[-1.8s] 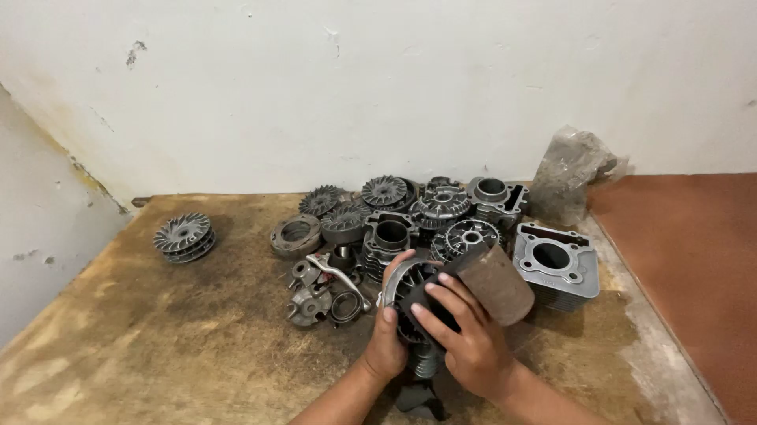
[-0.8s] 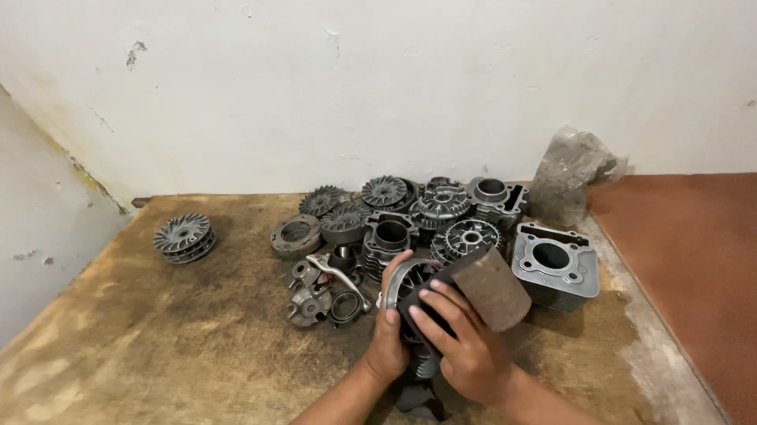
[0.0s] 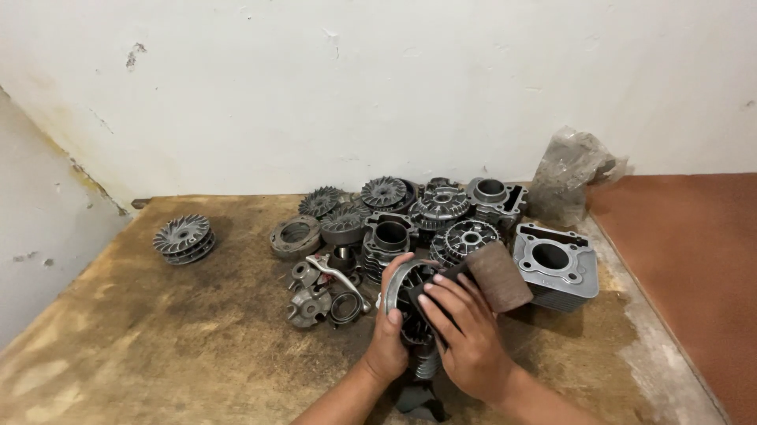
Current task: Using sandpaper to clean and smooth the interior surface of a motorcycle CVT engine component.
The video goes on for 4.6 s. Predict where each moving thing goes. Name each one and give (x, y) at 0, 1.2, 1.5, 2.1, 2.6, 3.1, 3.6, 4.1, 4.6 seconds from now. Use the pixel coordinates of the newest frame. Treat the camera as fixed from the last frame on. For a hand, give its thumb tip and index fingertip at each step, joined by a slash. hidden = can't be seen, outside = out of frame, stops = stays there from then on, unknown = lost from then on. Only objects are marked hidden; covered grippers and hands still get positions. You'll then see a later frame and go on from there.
roll of sandpaper: (480, 284) (484, 286) (483, 285) (469, 288) (464, 293) (467, 291) (463, 294) (467, 290) (469, 288)
left hand: (399, 311)/(410, 255) (404, 315)/(412, 256) (399, 311)/(413, 255) (380, 300)/(408, 253) (363, 284)/(400, 247) (372, 288)/(407, 253) stops
right hand: (426, 324)/(419, 296) (439, 328)/(418, 298) (448, 328)/(418, 299) (438, 337)/(408, 315) (441, 341)/(408, 321) (441, 333)/(414, 323) (437, 342)/(411, 333) (444, 333)/(413, 323) (440, 331)/(414, 319)

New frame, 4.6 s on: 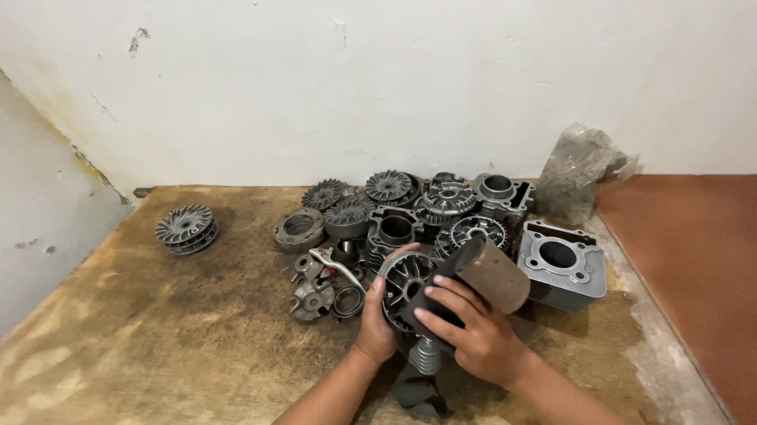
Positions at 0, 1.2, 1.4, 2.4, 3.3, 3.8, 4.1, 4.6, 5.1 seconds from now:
left hand: (381, 280)/(415, 247) (385, 281)/(417, 248) (387, 283)/(417, 248) (395, 292)/(425, 249) (398, 308)/(415, 251) (398, 318)/(412, 253) (402, 314)/(413, 253) (400, 319)/(415, 254) (408, 326)/(414, 255)
right hand: (445, 325)/(419, 313) (446, 325)/(417, 310) (438, 333)/(410, 324) (441, 336)/(413, 320) (431, 331)/(420, 312) (428, 326)/(416, 304) (434, 326)/(422, 306) (430, 335)/(418, 314) (430, 332)/(419, 312)

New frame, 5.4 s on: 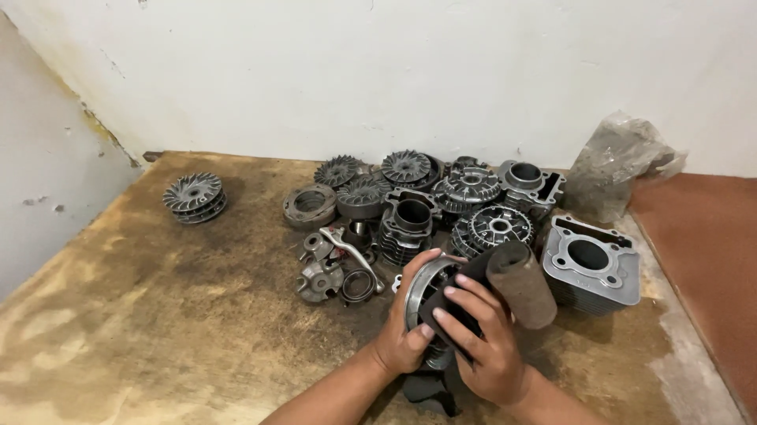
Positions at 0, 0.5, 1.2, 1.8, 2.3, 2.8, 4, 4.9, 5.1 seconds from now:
round ribbed metal CVT variator pulley: (428, 300) (428, 301) (434, 299) (432, 297) (432, 297) (431, 295) (426, 282) (415, 274) (415, 273)
roll of sandpaper: (504, 289) (513, 285) (512, 287) (506, 292) (512, 291) (522, 280) (542, 276) (506, 273) (505, 275)
left hand: (434, 329)/(439, 250) (430, 328)/(445, 251) (437, 329)/(447, 253) (436, 329)/(447, 253) (430, 324)/(442, 251) (421, 309)/(433, 245) (401, 286)/(417, 234) (376, 261)/(414, 229) (375, 259)/(416, 229)
right hand: (446, 334)/(434, 313) (456, 325)/(442, 303) (449, 326)/(441, 308) (445, 333)/(433, 315) (447, 323)/(437, 302) (460, 309)/(444, 284) (470, 296)/(467, 279) (461, 322)/(437, 310) (458, 318)/(436, 305)

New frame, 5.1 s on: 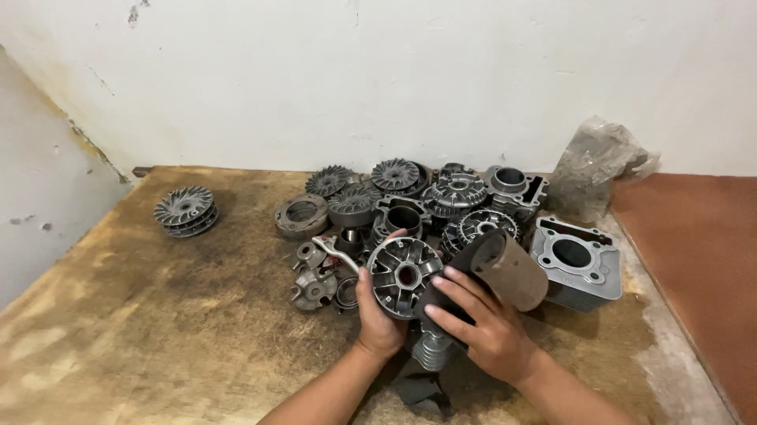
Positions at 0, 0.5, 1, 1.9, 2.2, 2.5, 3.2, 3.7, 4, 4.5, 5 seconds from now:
round ribbed metal CVT variator pulley: (406, 277) (409, 282) (412, 286) (418, 289) (419, 290) (421, 291) (424, 294) (424, 299) stops
roll of sandpaper: (493, 276) (500, 275) (501, 273) (507, 269) (496, 280) (504, 271) (502, 270) (501, 265) (500, 270) (525, 261) (490, 287)
left hand: (366, 265)/(405, 234) (369, 266)/(410, 236) (381, 274)/(420, 242) (389, 273)/(429, 246) (389, 277)/(430, 245) (389, 279)/(419, 262) (396, 284)/(427, 259) (399, 294)/(423, 268) (401, 295)/(429, 265) (404, 303)/(437, 253) (420, 324)/(432, 258)
right hand: (450, 320)/(428, 308) (458, 309)/(436, 299) (463, 310)/(436, 297) (459, 305)/(440, 294) (459, 317)/(434, 305) (458, 309)/(443, 296) (451, 310)/(444, 297) (455, 316)/(445, 299) (455, 314)/(442, 301) (467, 299)/(462, 284) (436, 329)/(428, 314)

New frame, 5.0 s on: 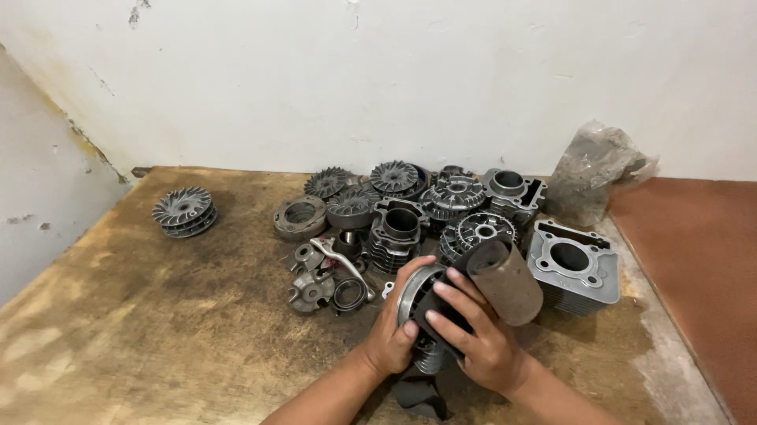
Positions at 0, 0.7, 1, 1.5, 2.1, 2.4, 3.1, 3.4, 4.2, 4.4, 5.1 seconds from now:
roll of sandpaper: (490, 288) (487, 288) (491, 281) (486, 292) (502, 275) (498, 285) (501, 292) (507, 278) (503, 290) (513, 268) (515, 274)
left hand: (419, 326)/(431, 259) (442, 355)/(431, 263) (447, 362)/(430, 262) (448, 360)/(430, 263) (448, 360)/(432, 264) (447, 355)/(433, 264) (438, 353)/(431, 259) (442, 351)/(435, 260) (439, 360)/(445, 265) (437, 346)/(442, 259) (414, 296)/(448, 256)
right hand: (435, 330)/(428, 315) (429, 338)/(423, 320) (435, 332)/(428, 313) (429, 343)/(422, 322) (443, 324)/(434, 303) (441, 326)/(432, 308) (444, 333)/(436, 316) (441, 327)/(437, 311) (438, 333)/(430, 317) (454, 293)/(448, 279) (459, 308)/(448, 282)

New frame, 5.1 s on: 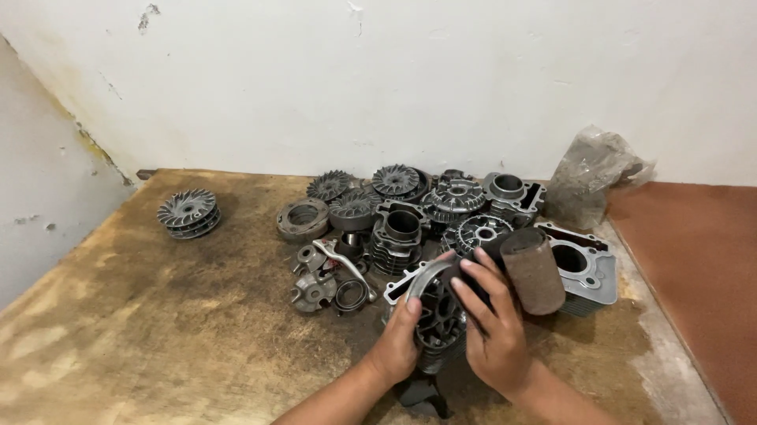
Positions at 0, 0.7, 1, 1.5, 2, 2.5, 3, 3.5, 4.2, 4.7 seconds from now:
roll of sandpaper: (516, 275) (516, 276) (504, 286) (512, 281) (525, 276) (520, 289) (514, 300) (517, 291) (515, 287) (516, 282)
left hand: (418, 296)/(451, 257) (415, 298)/(453, 264) (428, 304)/(458, 264) (414, 304)/(451, 280) (421, 307)/(458, 260) (421, 308)/(459, 261) (425, 314)/(457, 263) (425, 313)/(454, 259) (419, 304)/(450, 257) (413, 305)/(440, 252)
right hand: (460, 308)/(450, 283) (453, 300)/(448, 281) (444, 321)/(434, 301) (445, 315)/(438, 296) (455, 305)/(449, 284) (452, 315)/(446, 292) (451, 326)/(436, 306) (452, 312)/(442, 290) (453, 310)/(442, 284) (451, 304)/(446, 271)

